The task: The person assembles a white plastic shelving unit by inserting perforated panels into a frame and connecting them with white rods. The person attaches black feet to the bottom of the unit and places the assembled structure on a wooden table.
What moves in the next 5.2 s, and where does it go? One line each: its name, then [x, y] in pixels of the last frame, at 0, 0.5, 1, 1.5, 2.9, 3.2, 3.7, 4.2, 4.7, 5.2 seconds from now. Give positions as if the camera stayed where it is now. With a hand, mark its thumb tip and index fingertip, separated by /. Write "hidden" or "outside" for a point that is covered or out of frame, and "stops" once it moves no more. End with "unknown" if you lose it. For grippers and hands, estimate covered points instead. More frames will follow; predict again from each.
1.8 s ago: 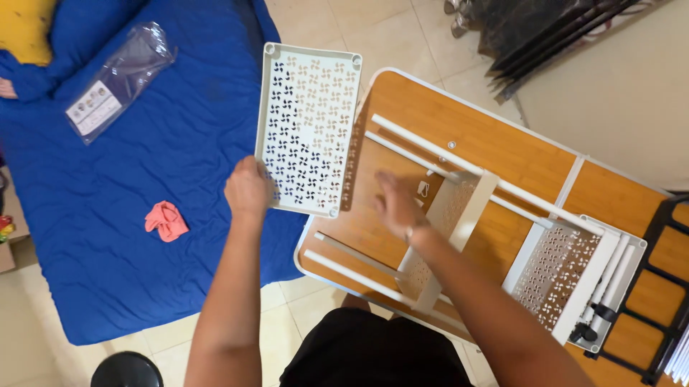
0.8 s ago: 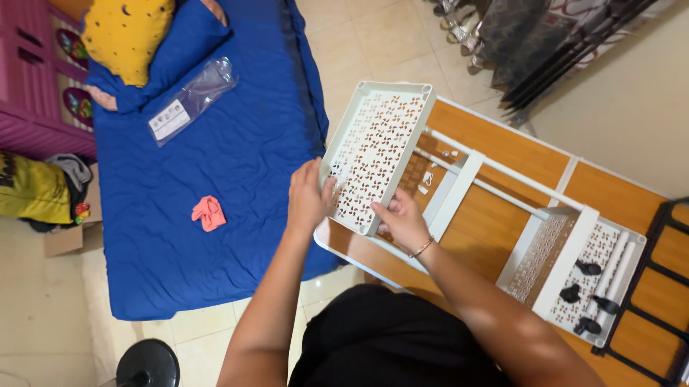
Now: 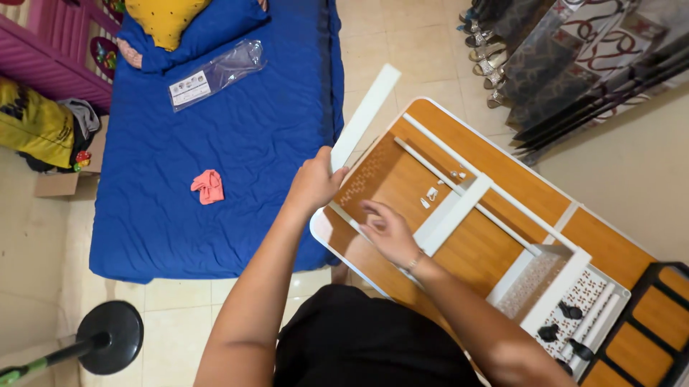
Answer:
white perforated tray: [357, 129] [355, 142] [353, 159] [364, 170] [365, 180] [362, 182] [357, 179] stops
white plastic shelving frame: [447, 224] [447, 224] [447, 224] [452, 246] [473, 245] [466, 246] [452, 243] [455, 243] stops
left hand: [347, 169]/[332, 160] [349, 166]/[342, 159] [347, 176]/[347, 166] [353, 181]/[353, 163] [359, 176]/[365, 153] [368, 173]/[368, 153] [360, 174]/[362, 155] [362, 174]/[362, 157] [361, 175]/[364, 156] [370, 170]/[381, 135]
right hand: [361, 227]/[363, 202] [373, 231]/[378, 213] [407, 187]/[415, 170] [417, 161]/[428, 142] [424, 154]/[420, 143] [418, 157]/[413, 146] [411, 153]/[407, 146] [409, 153]/[405, 148] stops

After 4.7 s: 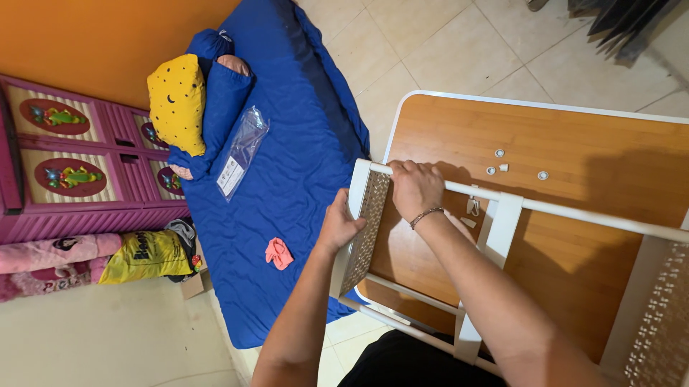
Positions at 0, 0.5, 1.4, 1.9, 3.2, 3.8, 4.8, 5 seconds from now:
white perforated tray: [362, 228] [359, 230] [357, 224] [344, 228] [364, 166] [364, 165] [361, 165] [358, 165]
white plastic shelving frame: [487, 274] [486, 272] [482, 264] [463, 259] [494, 199] [498, 195] [484, 201] [480, 202]
left hand: [362, 218]/[356, 196] [369, 208]/[361, 167] [358, 236]/[338, 200] [338, 276]/[334, 260] [357, 223]/[350, 207] [344, 212]/[347, 204] [337, 226]/[346, 218] [337, 226]/[345, 218]
right hand: [396, 173]/[394, 169] [393, 171]/[390, 168] [391, 226]/[389, 199] [447, 300]/[483, 264] [478, 241]/[510, 200] [467, 243]/[488, 215] [356, 246]/[354, 236] [354, 246]/[351, 237]

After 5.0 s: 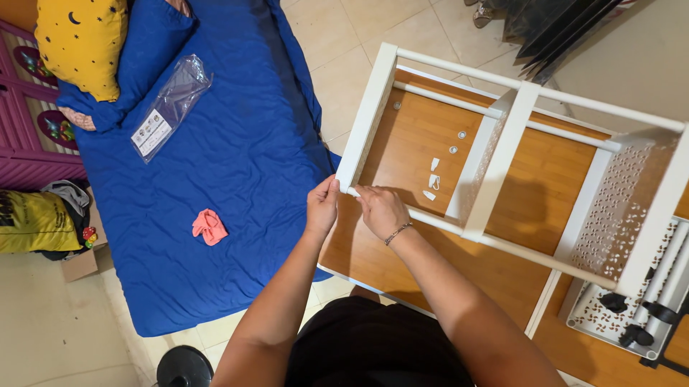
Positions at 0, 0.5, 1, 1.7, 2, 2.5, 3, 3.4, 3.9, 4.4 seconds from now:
white perforated tray: [369, 119] [374, 118] [387, 123] [376, 161] [381, 151] [415, 109] [421, 69] [421, 77] [426, 84] [417, 99]
white plastic shelving frame: [493, 161] [499, 158] [506, 164] [493, 201] [504, 197] [560, 156] [572, 113] [571, 118] [576, 125] [560, 136]
left hand: [337, 180]/[343, 174] [353, 201]/[348, 178] [354, 188]/[355, 183] [349, 225]/[349, 217] [347, 213]/[348, 207] [398, 96]/[389, 98] [415, 31]/[409, 6] [415, 45]/[406, 13] [421, 54]/[412, 21] [415, 70]/[405, 38]
right hand: [359, 199]/[355, 190] [485, 229]/[519, 211] [602, 274]/[637, 265] [597, 312]/[627, 299] [631, 303]/[648, 293] outside outside outside outside outside

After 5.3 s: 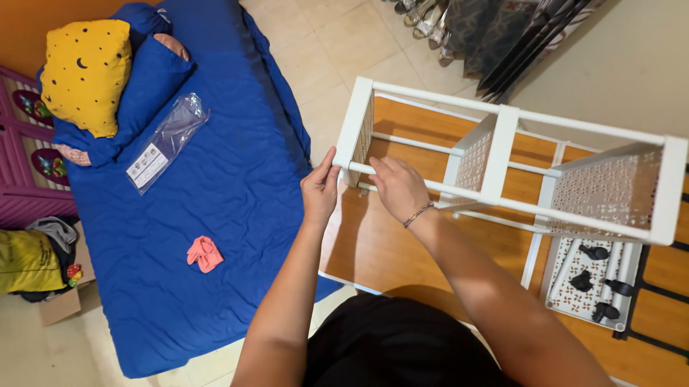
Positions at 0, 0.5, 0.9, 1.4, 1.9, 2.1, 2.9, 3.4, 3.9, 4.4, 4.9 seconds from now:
white perforated tray: [358, 131] [362, 128] [361, 128] [352, 134] [354, 133] [361, 126] [364, 108] [363, 121] [359, 134] [355, 138] [355, 145]
white plastic shelving frame: [482, 159] [488, 152] [484, 154] [478, 158] [478, 167] [485, 159] [480, 139] [470, 148] [461, 161] [459, 161] [459, 171]
left hand: [338, 165]/[332, 147] [338, 163]/[337, 150] [339, 163]/[338, 148] [344, 181]/[338, 171] [341, 181]/[341, 171] [344, 172]/[345, 163] [353, 119]/[353, 98] [353, 121]/[354, 108] [348, 131]/[349, 126] [332, 168]/[323, 155] [329, 195]/[332, 187]
right hand: [372, 179]/[371, 162] [373, 172]/[372, 164] [371, 170]/[369, 165] [481, 206]/[491, 198] [602, 257]/[593, 241] [595, 246]/[585, 240] [597, 191]/[620, 170] [588, 195]/[604, 176] [578, 200]/[591, 183] [509, 216]/[521, 199] [377, 217]/[375, 203]

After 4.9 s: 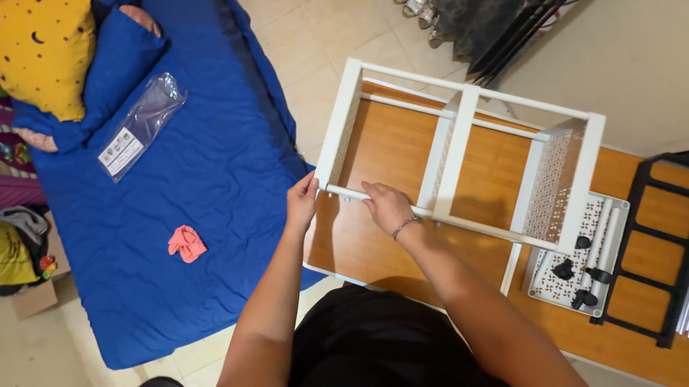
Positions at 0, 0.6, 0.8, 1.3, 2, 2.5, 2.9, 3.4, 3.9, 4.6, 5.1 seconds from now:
white perforated tray: [342, 126] [337, 125] [337, 125] [343, 127] [343, 118] [340, 119] [338, 117] [356, 45] outside outside [590, 73]
white plastic shelving frame: [450, 153] [443, 152] [442, 152] [447, 155] [450, 143] [446, 145] [445, 143] [469, 120] [537, 113] [567, 188] [534, 222]
left hand: [316, 178]/[319, 171] [314, 180]/[318, 173] [315, 180]/[319, 173] [316, 178]/[319, 171] [320, 170]/[322, 161] [316, 168]/[320, 161] [317, 165]/[319, 159] [329, 113]/[324, 116] [422, 29]/outside [419, 39]/[408, 15] [409, 138]/[415, 125]
right hand: [365, 201]/[363, 187] [359, 197]/[355, 192] [359, 196]/[354, 192] [372, 201]/[375, 176] [538, 212]/[578, 199] [528, 213]/[568, 203] [528, 210]/[568, 199] [527, 222]/[561, 212] [476, 217]/[505, 204] [484, 217]/[481, 204] [681, 259]/outside

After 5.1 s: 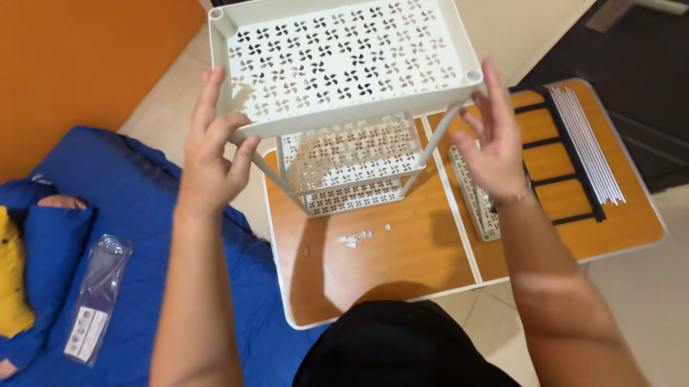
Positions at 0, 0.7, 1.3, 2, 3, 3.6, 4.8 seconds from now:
white perforated tray: [342, 62] [334, 66] [342, 65] [342, 65] [342, 65] [342, 65] [412, 31]
white plastic shelving frame: [351, 148] [343, 153] [355, 153] [355, 153] [355, 153] [358, 151] [343, 120]
left hand: [255, 136]/[246, 124] [280, 185]/[268, 169] [294, 199]/[259, 199] [289, 176]/[273, 166] [289, 182]/[278, 172] [303, 194]/[286, 186] [279, 129]/[241, 107]
right hand: [457, 133]/[489, 72] [432, 102]/[435, 85] [458, 96]/[450, 42] outside [469, 126]/[440, 119] [410, 133]/[410, 127] [469, 50]/[488, 20]

